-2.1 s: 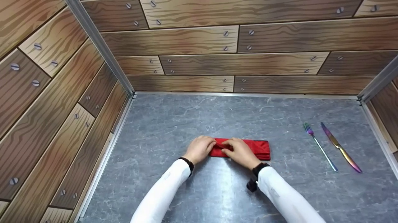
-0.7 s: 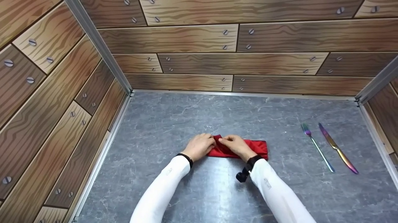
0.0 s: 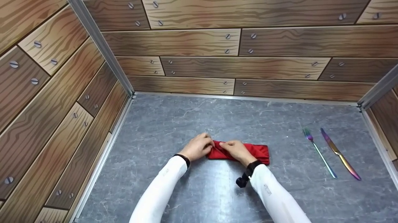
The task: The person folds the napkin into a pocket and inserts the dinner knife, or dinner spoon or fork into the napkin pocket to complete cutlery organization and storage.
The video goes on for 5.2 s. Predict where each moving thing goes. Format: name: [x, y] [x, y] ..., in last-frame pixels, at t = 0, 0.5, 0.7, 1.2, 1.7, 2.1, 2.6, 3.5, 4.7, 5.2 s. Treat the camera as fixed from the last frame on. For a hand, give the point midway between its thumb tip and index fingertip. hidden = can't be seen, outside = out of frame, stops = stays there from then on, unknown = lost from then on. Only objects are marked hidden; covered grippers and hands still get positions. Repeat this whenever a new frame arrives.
left hand: [218, 148] [219, 148] [219, 147] [218, 148] [219, 147] [220, 146] [220, 147] [220, 149] [233, 147] unknown
right hand: [226, 149] [225, 151] [226, 151] [224, 154] [223, 156] [222, 157] [223, 158] [224, 155] [251, 154] [252, 154]

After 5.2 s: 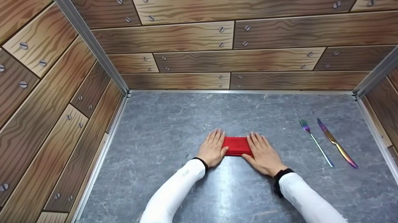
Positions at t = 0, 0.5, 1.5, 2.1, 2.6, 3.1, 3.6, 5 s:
red cloth napkin: [237, 146] [237, 146] [237, 146] [237, 148] [238, 148] [238, 135] [236, 144] [237, 144]

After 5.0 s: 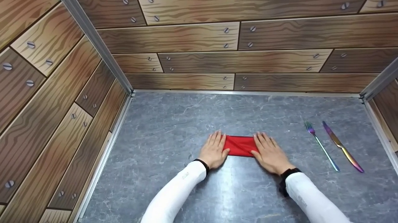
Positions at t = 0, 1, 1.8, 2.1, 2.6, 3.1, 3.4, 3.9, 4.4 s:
left hand: [232, 143] [231, 142] [224, 149] [225, 158] [236, 171] [238, 174] stops

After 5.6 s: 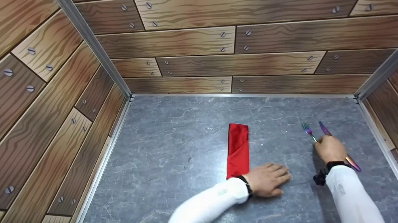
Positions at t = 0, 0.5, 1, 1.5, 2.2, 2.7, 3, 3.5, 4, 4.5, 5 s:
iridescent metal fork: [318, 146] [317, 145] [315, 143] [291, 124] [254, 131] [240, 139] [238, 140] [246, 126] [237, 128] [233, 140] [232, 148]
left hand: [290, 185] [295, 184] [296, 183] [286, 159] [259, 154] [247, 159] [245, 161] [242, 185] unknown
right hand: [317, 146] [320, 148] [318, 147] [293, 128] [258, 129] [244, 133] [242, 134] [250, 123] [243, 125] [237, 139] [237, 148]

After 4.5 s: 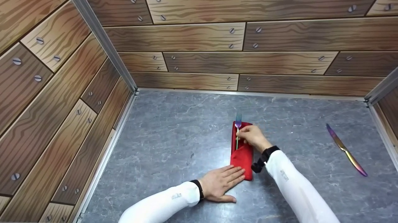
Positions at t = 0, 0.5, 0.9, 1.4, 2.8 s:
iridescent metal fork: [238, 138] [236, 147] stops
right hand: [241, 137] [240, 147] [241, 147] stops

